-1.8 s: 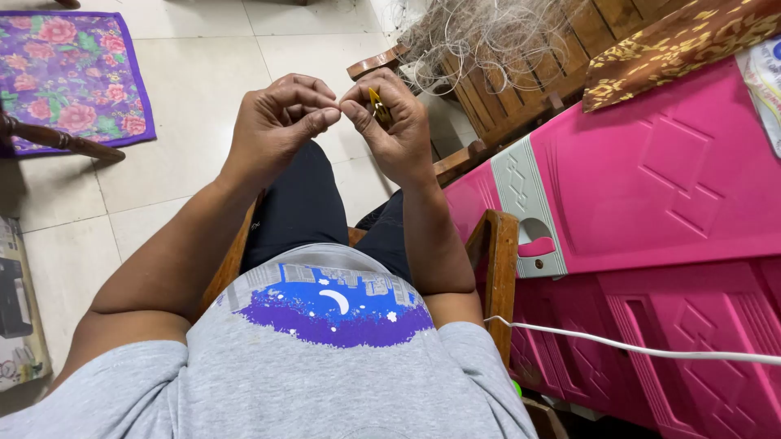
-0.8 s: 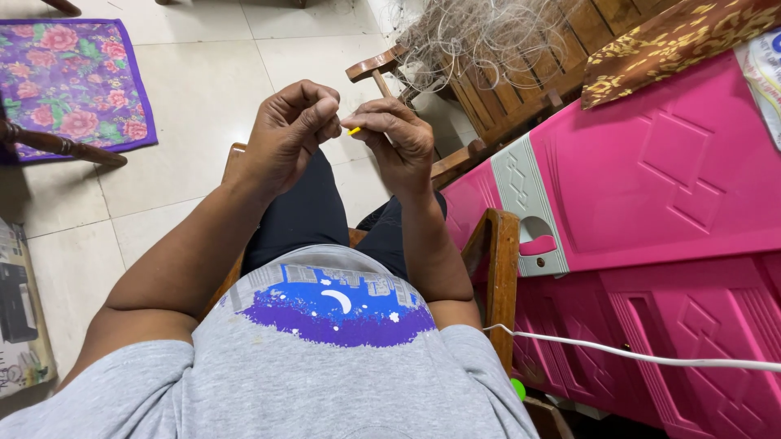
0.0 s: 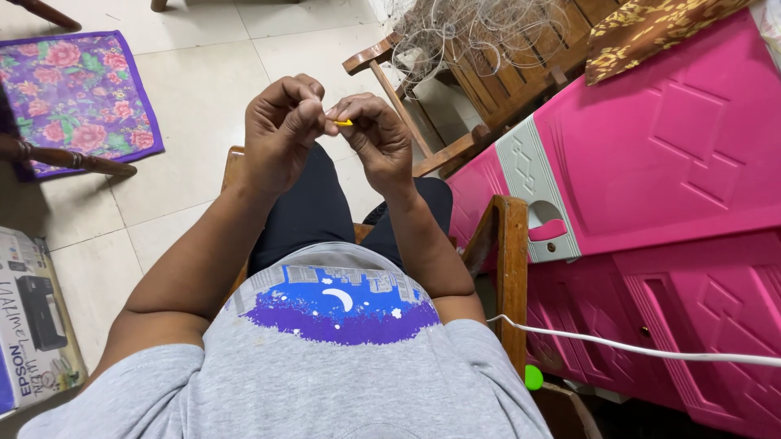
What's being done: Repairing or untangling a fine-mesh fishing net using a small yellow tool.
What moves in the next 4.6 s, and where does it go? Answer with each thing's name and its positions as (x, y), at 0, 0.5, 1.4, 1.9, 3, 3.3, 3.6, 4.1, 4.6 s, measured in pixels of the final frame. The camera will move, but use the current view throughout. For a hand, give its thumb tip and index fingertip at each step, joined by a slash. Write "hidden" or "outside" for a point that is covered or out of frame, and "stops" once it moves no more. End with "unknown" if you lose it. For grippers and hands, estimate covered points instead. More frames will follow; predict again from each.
yellow netting needle: (344, 123) (388, 167) (362, 179) (360, 174) (338, 121) (336, 125) (332, 135) (330, 194) (354, 218)
clear nylon fishing net strand: (327, 121) (294, 94) (311, 143) (313, 137) (316, 132) (319, 139) (320, 141) (326, 132) (321, 145)
left hand: (314, 107)/(314, 105) (283, 90)/(287, 92) (308, 128)/(266, 122) (306, 135)/(269, 141) (319, 121)/(277, 128) (324, 124)/(285, 128) (333, 129)/(295, 132) (325, 127)/(289, 134) (332, 142)/(300, 168)
right hand: (344, 126)/(343, 121) (404, 176)/(416, 174) (353, 167)/(345, 158) (356, 160)/(349, 149) (338, 123)/(342, 120) (337, 121)/(342, 116) (329, 142)/(354, 117) (319, 243)/(322, 244) (369, 276)/(364, 275)

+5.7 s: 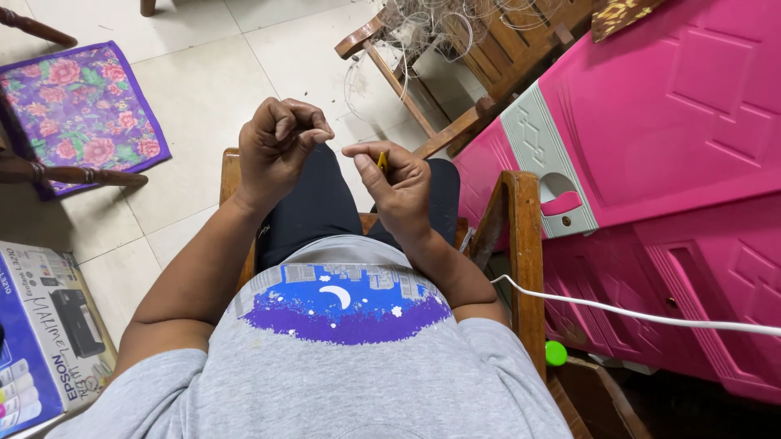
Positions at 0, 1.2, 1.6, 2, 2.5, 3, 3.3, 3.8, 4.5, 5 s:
yellow netting needle: (382, 162) (364, 178) (377, 167) (354, 165) (398, 159) (364, 194) (375, 177) (390, 161) (314, 116) (302, 131)
clear nylon fishing net strand: (334, 144) (331, 154) (323, 146) (309, 131) (295, 121) (318, 156) (299, 132) (313, 109) (299, 137) (291, 139)
left hand: (321, 127)/(286, 141) (322, 137)/(283, 125) (317, 134)/(280, 121) (293, 113)/(261, 111) (280, 108)/(253, 115) (306, 126)/(248, 113) (290, 117)/(247, 109) (302, 99)/(252, 102) (296, 133)/(248, 113) (282, 127)/(255, 121)
right hand: (354, 153)/(345, 144) (339, 173)/(331, 169) (353, 161)/(344, 157) (336, 164)/(330, 153) (384, 163)/(369, 169) (347, 201)/(331, 196) (339, 175)/(336, 152) (365, 148)/(359, 148) (321, 121)/(307, 128) (308, 128)/(299, 124)

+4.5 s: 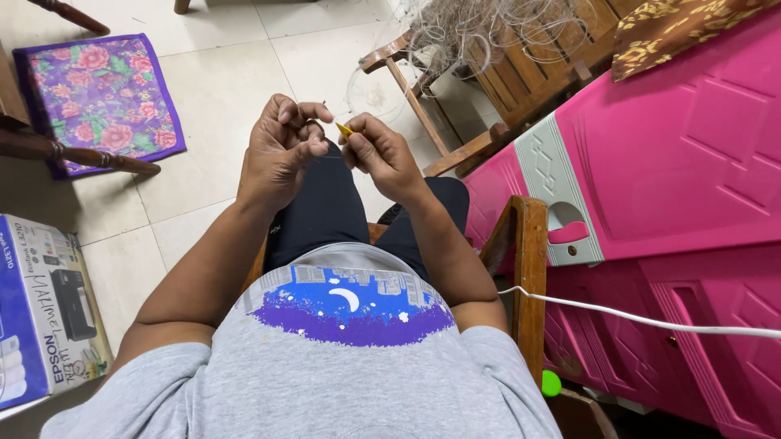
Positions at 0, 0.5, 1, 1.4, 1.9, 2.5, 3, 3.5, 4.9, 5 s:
yellow netting needle: (345, 130) (334, 144) (329, 145) (358, 154) (399, 94) (353, 196) (405, 146) (374, 156) (344, 147) (332, 152)
clear nylon fishing net strand: (328, 149) (321, 150) (315, 146) (324, 148) (308, 139) (321, 161) (323, 142) (332, 129) (327, 147) (325, 153)
left hand: (326, 145)/(284, 122) (315, 138)/(289, 129) (303, 135)/(295, 127) (327, 152)/(283, 125) (302, 142)/(266, 127) (301, 139)/(261, 125) (319, 140)/(276, 134) (318, 119)/(288, 143) (340, 138)/(309, 155) (342, 138)/(311, 160)
right hand: (352, 135)/(337, 141) (340, 141)/(332, 137) (342, 146)/(332, 131) (363, 157)/(361, 155) (407, 103)/(401, 92) (345, 194)/(334, 191) (365, 135)/(351, 134) (390, 164)/(347, 131) (346, 159)/(354, 141) (339, 158)/(345, 145)

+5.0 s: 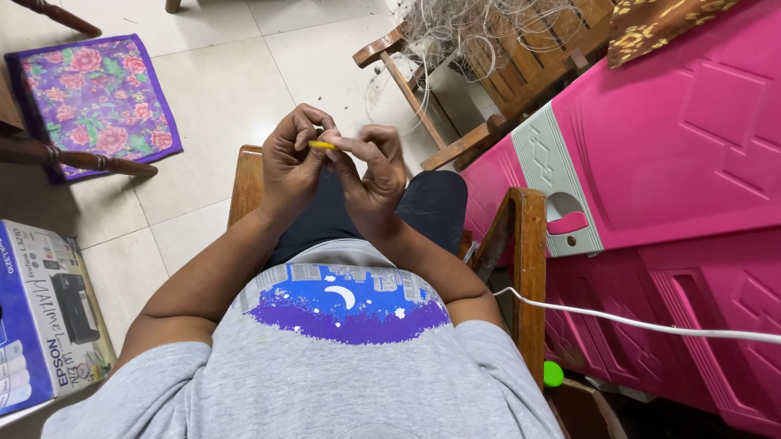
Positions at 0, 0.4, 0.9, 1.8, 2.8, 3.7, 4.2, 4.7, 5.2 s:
yellow netting needle: (322, 145) (380, 197) (362, 213) (362, 219) (398, 146) (386, 152) (367, 165) stops
clear nylon fishing net strand: (316, 146) (316, 125) (323, 161) (313, 167) (323, 111) (322, 143) (325, 150) stops
left hand: (333, 131)/(303, 154) (310, 110)/(282, 136) (312, 110)/(278, 131) (312, 103)/(274, 113) (246, 111)/(240, 116) (286, 105)/(267, 110) (293, 105)/(290, 88) (294, 106)/(288, 99) (284, 92)/(291, 81)
right hand: (329, 151)/(335, 137) (390, 211)/(394, 204) (337, 220)/(324, 209) (331, 223)/(315, 223) (365, 142)/(359, 145) (351, 150)/(346, 153) (357, 155)/(345, 167) (358, 158)/(346, 170) (353, 159)/(343, 173)

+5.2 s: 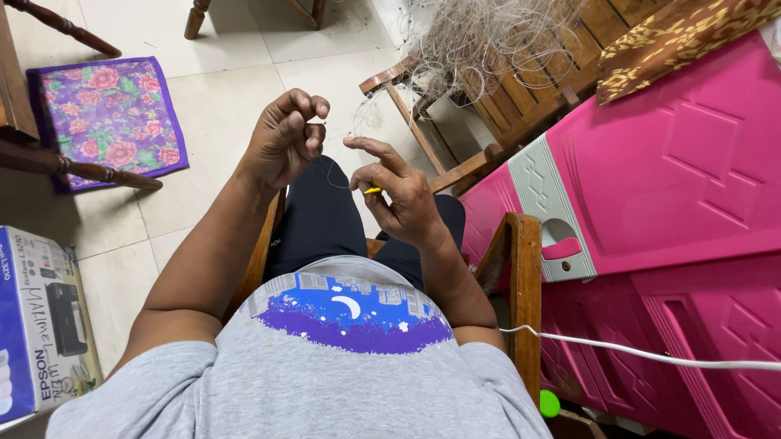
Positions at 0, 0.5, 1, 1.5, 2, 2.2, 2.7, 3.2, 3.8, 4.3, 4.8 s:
yellow netting needle: (373, 190) (373, 189) (372, 194) (370, 192) (378, 192) (385, 188) (422, 161) (403, 138) (419, 152) (396, 108) (408, 125)
clear nylon fishing net strand: (331, 174) (332, 175) (331, 178) (328, 178) (328, 173) (330, 169) (342, 109) (348, 114) (353, 132) (364, 117) (367, 124)
left hand: (300, 118)/(307, 108) (280, 114)/(308, 109) (326, 152)/(328, 117) (291, 129)/(296, 137) (260, 116)/(271, 122) (249, 109)/(261, 113) (223, 85)/(233, 86) (267, 95)/(275, 101) (294, 101)/(297, 107) (306, 91)/(306, 96) (312, 108)/(314, 112)
right hand: (363, 181)/(353, 193) (362, 181)/(352, 191) (362, 186)/(351, 196) (356, 185)/(345, 196) (360, 183)/(347, 196) (363, 180)/(350, 193) (403, 144)/(386, 158) (372, 133)/(363, 134) (388, 142)/(381, 142) (404, 121)/(396, 87) (389, 112)/(389, 98)

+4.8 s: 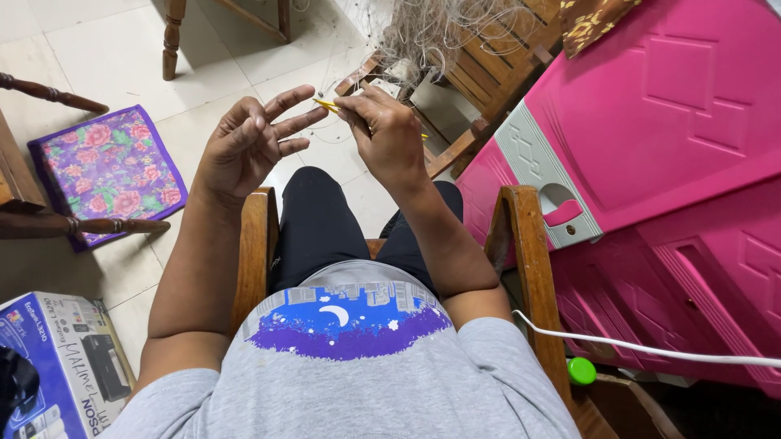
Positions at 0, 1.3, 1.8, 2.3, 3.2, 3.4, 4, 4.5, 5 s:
yellow netting needle: (364, 119) hidden hidden hidden (309, 136) (308, 138) (312, 132) (312, 107) (377, 104)
clear nylon fishing net strand: (317, 128) (315, 129) hidden hidden (295, 124) (294, 124) (298, 117) (302, 123) (322, 131)
left hand: (258, 124)/(260, 128) (257, 109)/(262, 116) (262, 118)/(281, 102) (286, 124)/(266, 132) (293, 118)/(263, 138) (293, 117)/(263, 137) (293, 109)/(267, 131) (308, 116)/(286, 148) (301, 117)/(273, 144)

